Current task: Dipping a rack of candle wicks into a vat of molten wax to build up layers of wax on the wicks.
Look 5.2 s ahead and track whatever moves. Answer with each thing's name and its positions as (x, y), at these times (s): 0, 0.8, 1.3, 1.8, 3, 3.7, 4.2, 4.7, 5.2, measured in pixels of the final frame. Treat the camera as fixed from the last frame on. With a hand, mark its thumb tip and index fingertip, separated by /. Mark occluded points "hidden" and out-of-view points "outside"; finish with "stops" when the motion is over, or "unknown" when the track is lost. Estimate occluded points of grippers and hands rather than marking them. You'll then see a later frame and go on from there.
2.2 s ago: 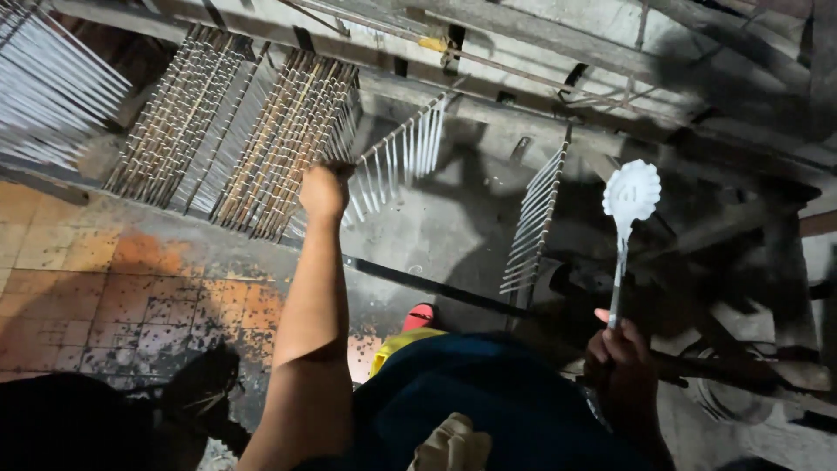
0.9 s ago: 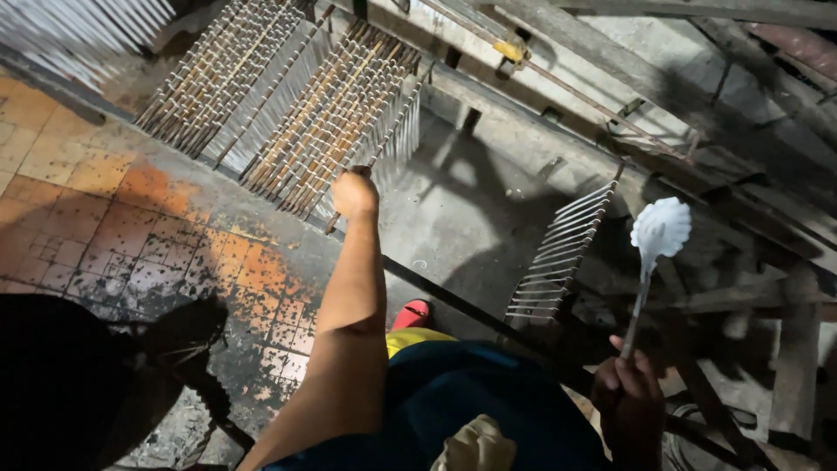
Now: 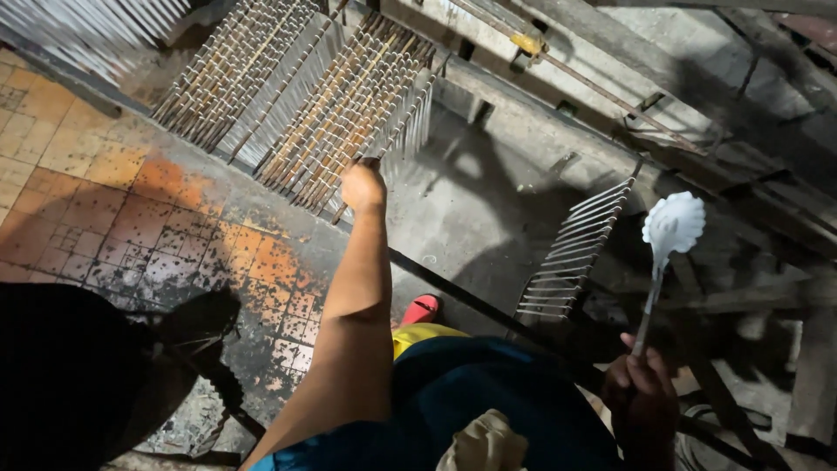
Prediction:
wooden rod of hanging candle wicks: (391, 137) (439, 176) (439, 176) (439, 176) hidden hidden hidden hidden hidden
wooden rod of hanging candle wicks: (592, 250) (592, 250) (591, 232) (601, 159) outside outside outside outside outside
wax-coated metal spoon: (657, 279) (714, 353) (731, 420) outside outside outside outside outside outside
left hand: (378, 162)/(375, 162) (546, 322)/(530, 319) (541, 319)/(526, 311) (472, 240)/(461, 233) outside outside outside outside outside
right hand: (635, 359)/(619, 340) (660, 437)/(654, 407) outside/(679, 455) (798, 371)/(793, 340) outside outside outside outside outside

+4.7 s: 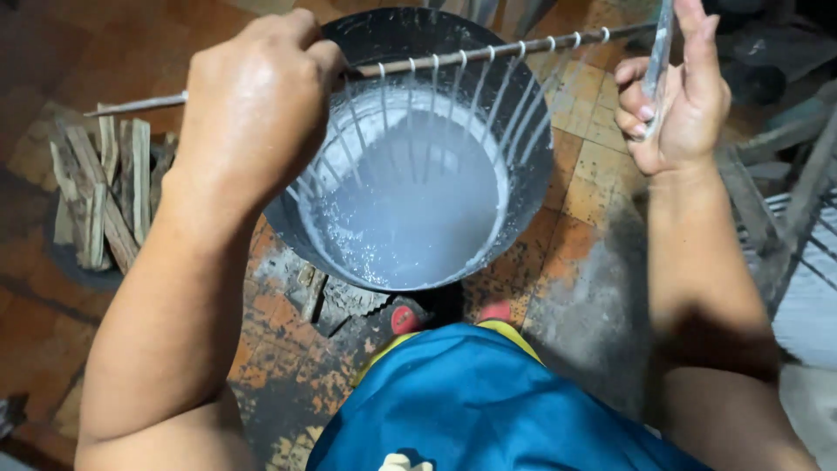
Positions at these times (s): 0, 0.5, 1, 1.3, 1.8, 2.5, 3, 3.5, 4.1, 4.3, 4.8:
wooden rod of hanging candle wicks: (386, 72) outside (373, 39) (346, 51) (338, 72) (322, 99) (331, 116) (344, 101) (405, 154) (414, 173) (396, 173)
wax-coated metal spoon: (659, 52) (488, 135) (473, 164) (428, 127) (473, 181) (470, 162) (396, 232) (438, 195) (515, 201) (514, 197) (491, 171)
left hand: (321, 76)/(315, 75) (294, 32)/(292, 46) (336, 91)/(329, 92) (322, 100)/(310, 92) (318, 116)/(312, 110) (311, 132)/(301, 131) (319, 144)/(308, 145) (311, 134)/(314, 128) (386, 175)/(380, 179) (395, 196)/(394, 197) (381, 194)/(385, 195)
right hand: (702, 32)/(666, 2) (539, 135)/(525, 136) (487, 153)/(483, 155) (467, 124)/(450, 129) (493, 164)/(497, 171) (491, 148)/(497, 155) (432, 226)/(421, 230) (478, 199)/(469, 188) (587, 222)/(564, 203) (584, 211)/(563, 198) (557, 187)/(537, 169)

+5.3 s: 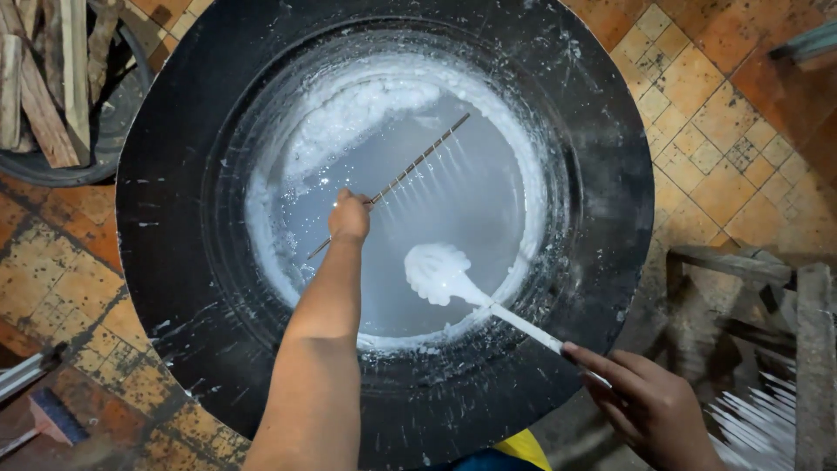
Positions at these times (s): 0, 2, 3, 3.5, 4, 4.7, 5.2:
wooden rod of hanging candle wicks: (390, 187) (290, 130) (395, 192) (395, 191) (367, 198) (229, 248) (239, 329)
wax-coated metal spoon: (494, 307) (648, 384) (614, 281) (632, 266) (605, 324) (519, 288) (462, 182)
left hand: (366, 207)/(366, 202) (152, 115)/(157, 116) (370, 207)/(375, 206) (372, 205)/(377, 206) (335, 210)/(345, 209) (131, 288)/(142, 273) (184, 365)/(154, 378)
right hand: (591, 385)/(570, 342) outside (673, 372)/(674, 348) (681, 358)/(685, 334) (678, 436)/(677, 387) (557, 279)/(561, 288) (492, 202)/(500, 202)

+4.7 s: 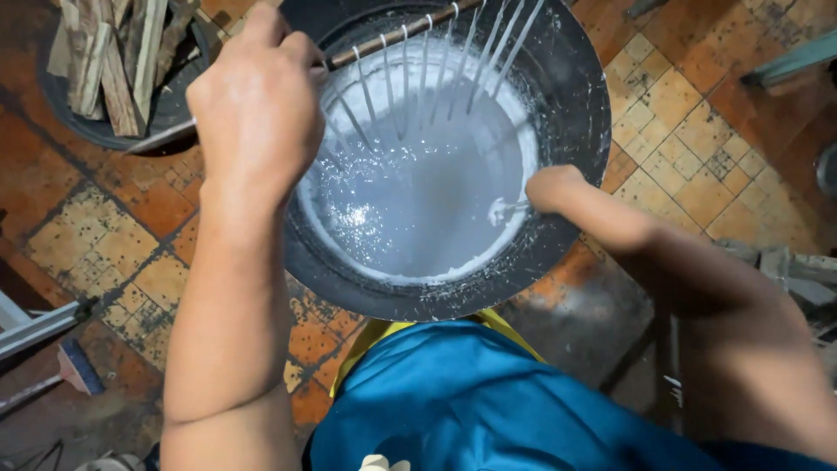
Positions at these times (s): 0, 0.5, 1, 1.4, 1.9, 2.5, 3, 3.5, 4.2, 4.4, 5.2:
wooden rod of hanging candle wicks: (351, 58) (350, 107) (333, 124) (336, 138) (333, 134) (329, 131) (339, 127) (329, 101) (360, 36) (384, 51) (414, 143)
wax-coated metal spoon: (515, 208) (473, 132) (507, 212) (422, 173) (482, 234) (405, 185) (425, 249) (350, 205) (467, 264) (469, 273) (580, 185)
left hand: (299, 69)/(301, 68) (316, 126)/(301, 129) (313, 139)/(297, 140) (318, 150)/(298, 154) (313, 149)/(294, 148) (308, 138)/(291, 144) (306, 126)/(295, 136) (285, 97)/(296, 99) (309, 29)/(323, 29) (354, 52)/(342, 46) (391, 150)/(385, 146)
right hand: (545, 197)/(548, 209) (496, 147)/(502, 151) (527, 209)/(539, 209) (452, 188)/(439, 180) (502, 229)/(514, 236) (438, 199)/(428, 188) (454, 240)/(448, 252) (368, 216)/(362, 210) (486, 350)/(488, 325) (484, 353)/(488, 331) (550, 248)/(546, 231)

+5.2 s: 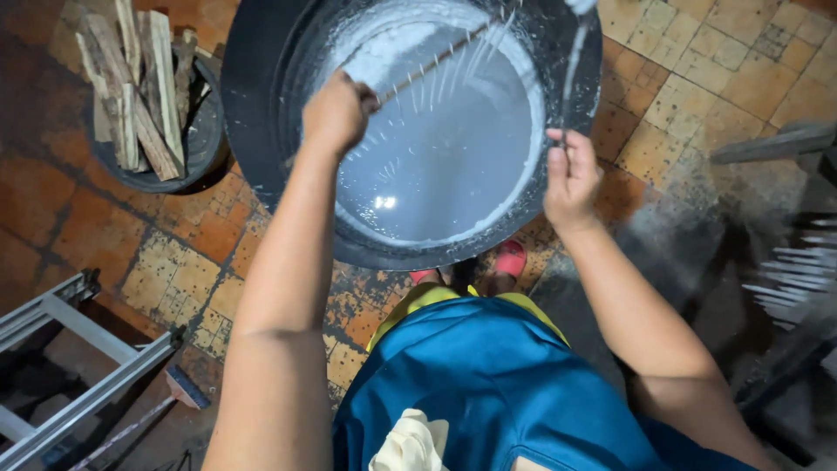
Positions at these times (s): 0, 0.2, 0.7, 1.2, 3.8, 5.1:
wooden rod of hanging candle wicks: (399, 89) (430, 135) (432, 129) (430, 119) (361, 22) (420, 120)
wax-coated metal spoon: (572, 72) (553, 65) (617, 52) (618, 51) (641, 49) (642, 51)
left hand: (378, 101)/(373, 100) (407, 151)/(405, 149) (407, 146)/(404, 148) (405, 141)/(403, 143) (281, 2)/(286, 19) (392, 136)/(390, 138)
right hand: (556, 149)/(550, 134) (545, 148)/(541, 134) (569, 140)/(563, 123) (564, 137)/(561, 124) (579, 145)/(581, 120) (573, 149)/(581, 121)

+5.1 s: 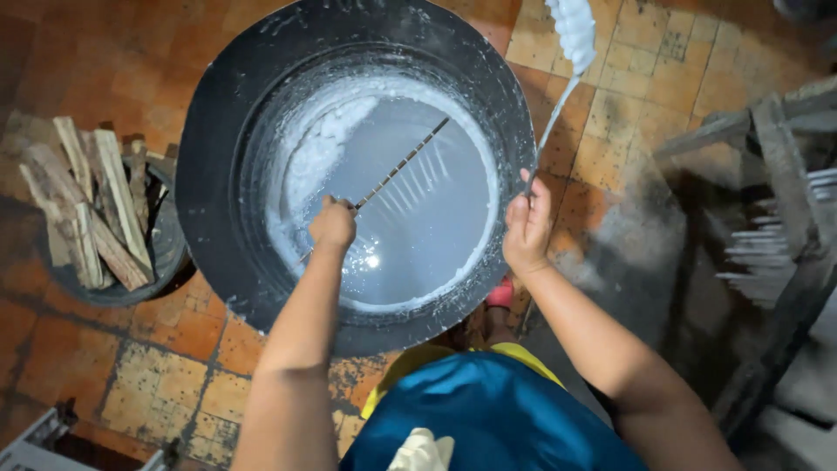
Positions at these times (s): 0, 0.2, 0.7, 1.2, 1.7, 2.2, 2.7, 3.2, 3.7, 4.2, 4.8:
wooden rod of hanging candle wicks: (377, 190) (361, 186) (282, 135) (315, 205) (322, 205) (322, 213) (307, 233) (203, 235) (265, 209) (229, 224) (232, 243)
wax-coated metal spoon: (560, 105) (562, 101) (547, 14) (528, 2) (531, 27) (519, 51) (523, 127) (462, 169) (444, 155) (459, 138) (391, 193)
left hand: (353, 210)/(352, 212) (336, 207)/(332, 206) (235, 165)/(229, 161) (263, 249)/(259, 231) (258, 246)/(256, 231) (254, 253)/(253, 243) (243, 269)/(234, 256) (164, 261)/(156, 260) (224, 261)/(222, 259) (202, 257)/(199, 252) (212, 265)/(207, 260)
right hand: (524, 198)/(524, 171) (525, 198)/(534, 166) (541, 60)/(508, 49) (562, 22)/(522, 48) (561, 43)/(524, 71) (550, 64)/(516, 90) (577, 119)/(522, 75) (505, 169)/(492, 167) (466, 146)/(458, 148) (479, 136)/(494, 128) (432, 188)/(401, 190)

